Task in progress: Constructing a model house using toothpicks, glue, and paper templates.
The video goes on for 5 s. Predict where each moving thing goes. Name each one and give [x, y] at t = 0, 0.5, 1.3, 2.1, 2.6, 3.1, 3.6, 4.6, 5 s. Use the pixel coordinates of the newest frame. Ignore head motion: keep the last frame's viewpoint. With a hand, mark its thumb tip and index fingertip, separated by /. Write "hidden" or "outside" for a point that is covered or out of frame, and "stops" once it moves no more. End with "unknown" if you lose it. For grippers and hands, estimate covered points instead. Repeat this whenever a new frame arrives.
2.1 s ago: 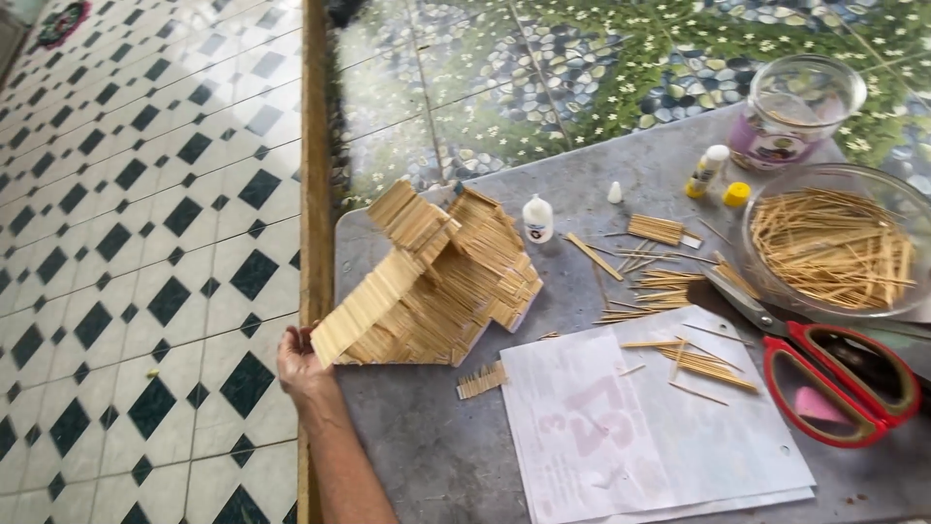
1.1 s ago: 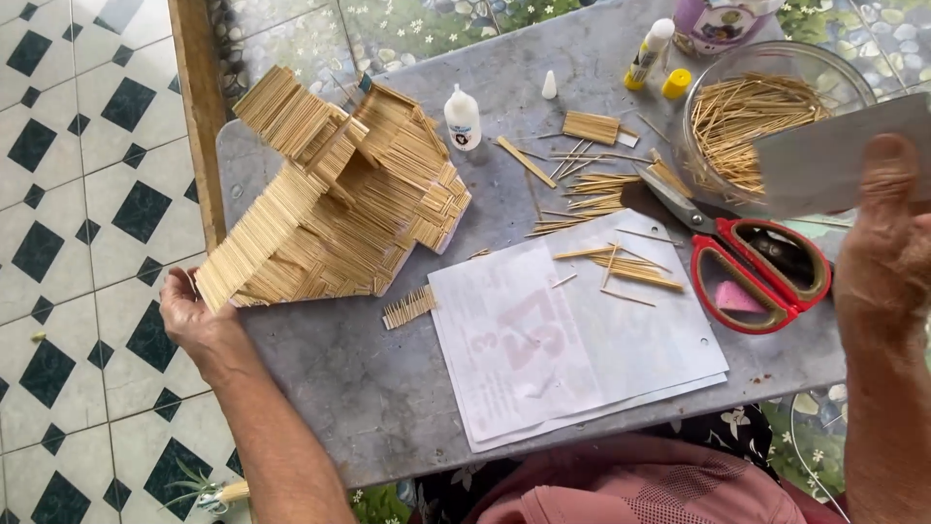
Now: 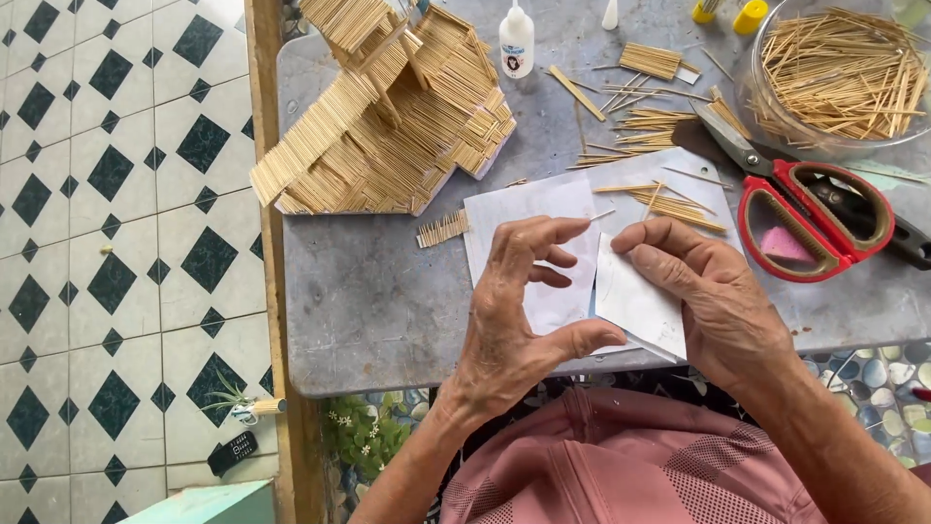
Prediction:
folded paper card with printed back: [637, 301] [591, 401] [451, 356] [465, 347] [518, 423] [535, 434] [536, 439] [519, 242] [538, 305]
left hand: [619, 335]/[575, 224] [576, 384]/[570, 317] [450, 350]/[460, 342] [468, 363]/[450, 381] [489, 397]/[478, 375] [524, 448]/[492, 387] [516, 436]/[519, 437] [483, 395]/[488, 375] [493, 385]/[489, 372]
right hand: [636, 253]/[626, 246] [589, 350]/[579, 356] [635, 312]/[574, 269] [617, 310]/[556, 276] [562, 400]/[547, 355] [554, 421]/[564, 430] [554, 416]/[559, 430] [559, 228]/[568, 226] [573, 330]/[570, 323]

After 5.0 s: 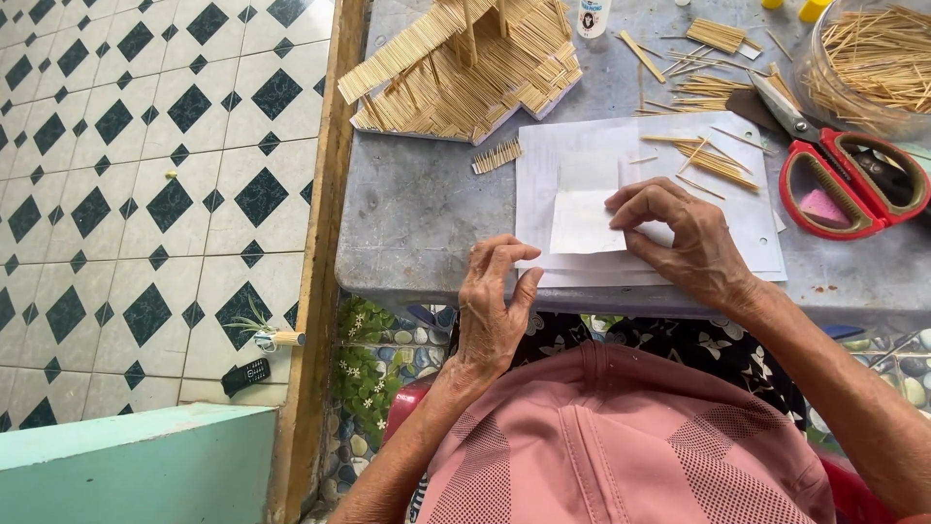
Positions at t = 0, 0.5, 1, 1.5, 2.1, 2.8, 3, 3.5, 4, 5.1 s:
folded paper card with printed back: [589, 204] [575, 204] [576, 202] [575, 200] [579, 197] [541, 247] [555, 271] [555, 228] outside outside
left hand: [537, 264]/[534, 254] [543, 270]/[537, 254] [556, 280]/[548, 247] [557, 281]/[542, 246] [559, 282]/[543, 251] [525, 280]/[493, 229] [539, 289]/[514, 243] [442, 218]/[431, 187] [235, 105]/[243, 98] [285, 119]/[289, 111]
right hand: [617, 232]/[616, 222] [614, 219]/[608, 221] [612, 216]/[610, 223] [614, 215]/[611, 222] [617, 215]/[612, 218] [605, 264]/[593, 240] [576, 282]/[568, 241] [592, 225]/[592, 199] outside outside

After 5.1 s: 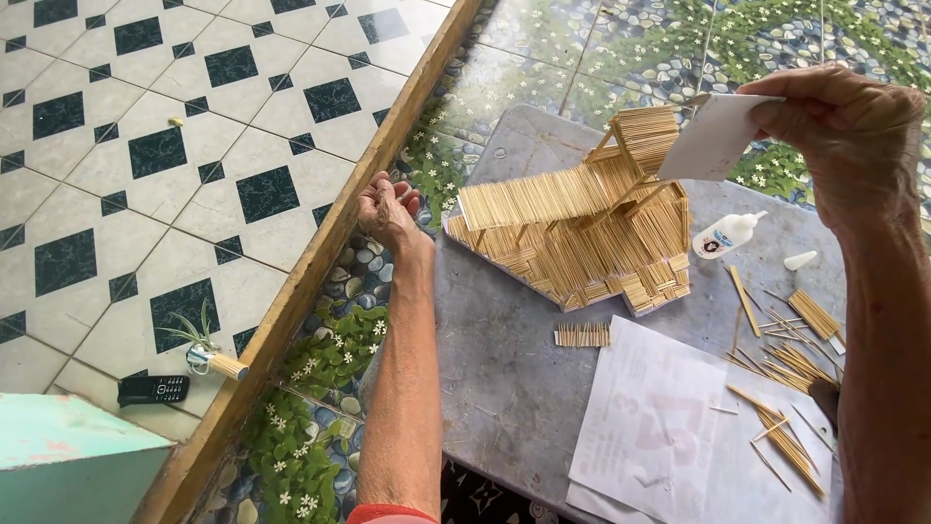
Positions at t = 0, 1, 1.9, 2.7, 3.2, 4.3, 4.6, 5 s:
folded paper card with printed back: [716, 135] [702, 132] [701, 132] [821, 371] [775, 451] outside outside outside
left hand: [378, 185]/[385, 178] [388, 189]/[393, 179] [389, 188]/[393, 178] [424, 215]/[435, 200] [812, 454]/[783, 406] outside outside outside
right hand: [750, 111]/[757, 89] [729, 107]/[735, 85] [734, 106]/[738, 85] [852, 404]/[866, 405] outside outside outside outside

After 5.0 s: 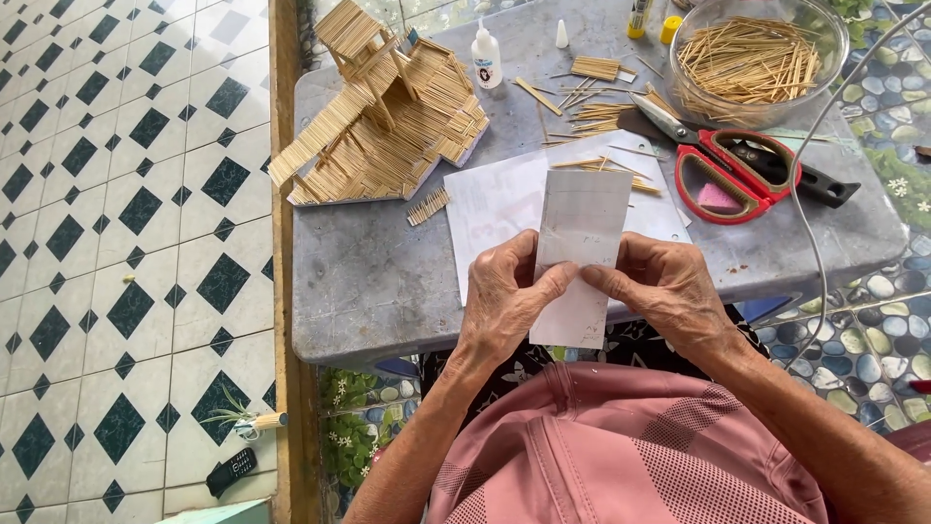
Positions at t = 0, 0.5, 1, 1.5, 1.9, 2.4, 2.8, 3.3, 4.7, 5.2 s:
folded paper card with printed back: [580, 258] [579, 266] [550, 246] [537, 242] [503, 239] [498, 244] [502, 249] stops
red-handled scissors: [711, 154] [711, 154] [702, 150] [703, 141] [693, 198] [660, 222] [658, 223] [657, 226] [661, 232] [662, 236]
left hand: [585, 269]/[559, 274] [581, 254]/[572, 257] [542, 237]/[541, 209] [528, 227]/[523, 237] [493, 221]/[497, 223] [489, 230]/[467, 254] [498, 236]/[470, 261] stops
right hand: [569, 268]/[587, 279] [590, 254]/[606, 275] [713, 182]/[742, 133] [728, 177]/[739, 156] [690, 254]/[705, 187] [663, 291]/[664, 209] [663, 289]/[665, 211] [663, 292]/[662, 215] [663, 291]/[665, 228] [662, 291]/[670, 238]

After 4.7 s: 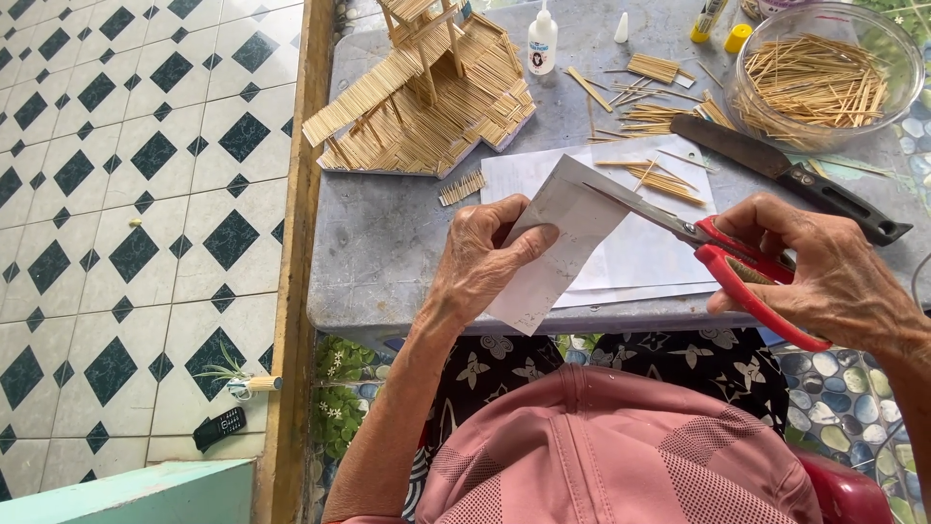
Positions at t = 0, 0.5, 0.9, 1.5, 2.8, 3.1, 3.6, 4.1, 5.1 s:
folded paper card with printed back: [554, 245] [557, 246] [556, 248] [560, 252] [563, 269] [564, 269] [554, 217] [582, 225] [627, 296]
red-handled scissors: [711, 245] [711, 250] [712, 249] [707, 248] [681, 251] [683, 249] [683, 233] [685, 226] [673, 256]
left hand: [552, 231]/[519, 252] [553, 231]/[518, 252] [554, 232]/[524, 253] [555, 239]/[524, 256] [567, 249]/[531, 266] [568, 245]/[541, 262] [539, 211]/[524, 181] [575, 214]/[560, 189] [640, 273]/[626, 231]
right hand: [707, 306]/[715, 241] [704, 305]/[719, 252] [702, 306]/[718, 249] [700, 299]/[711, 253] [674, 298]/[691, 268] [667, 293]/[689, 269] [666, 278]/[677, 254] [646, 281]/[667, 250] [656, 307]/[670, 257]

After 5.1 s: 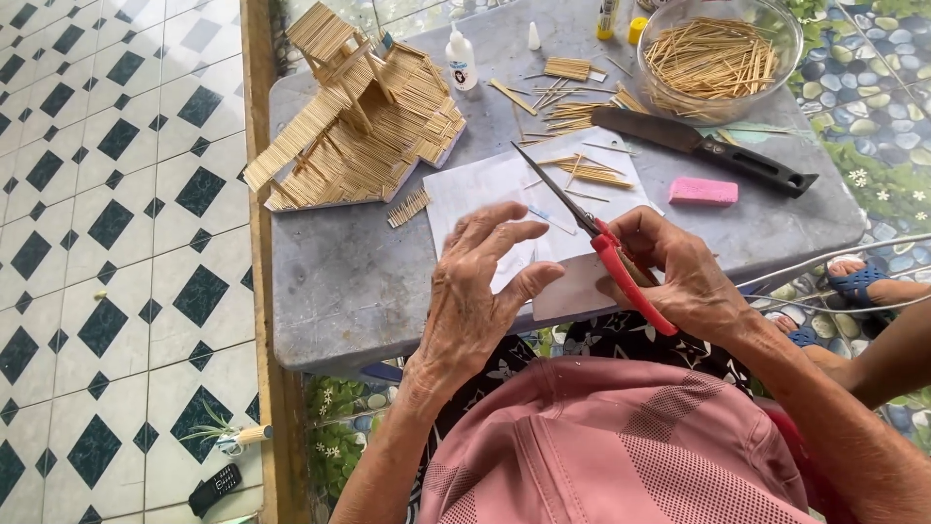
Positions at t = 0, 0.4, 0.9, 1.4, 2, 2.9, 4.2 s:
folded paper card with printed back: [572, 288] [572, 292] [517, 255] [497, 257] [507, 266] [511, 274] [523, 291]
red-handled scissors: [605, 243] [597, 255] [644, 234] [632, 252] [628, 262] [634, 269] [628, 273]
left hand: [561, 266]/[546, 229] [586, 302]/[562, 282] [518, 255]/[517, 229] [501, 254]/[502, 244] [511, 266]/[521, 249] [513, 273]/[522, 264] [527, 279]/[537, 274]
right hand: [598, 294]/[604, 245] [589, 304]/[596, 256] [644, 285]/[648, 230] [641, 313]/[638, 234] [636, 325]/[632, 246] [639, 326]/[640, 262] [632, 315]/[631, 270]

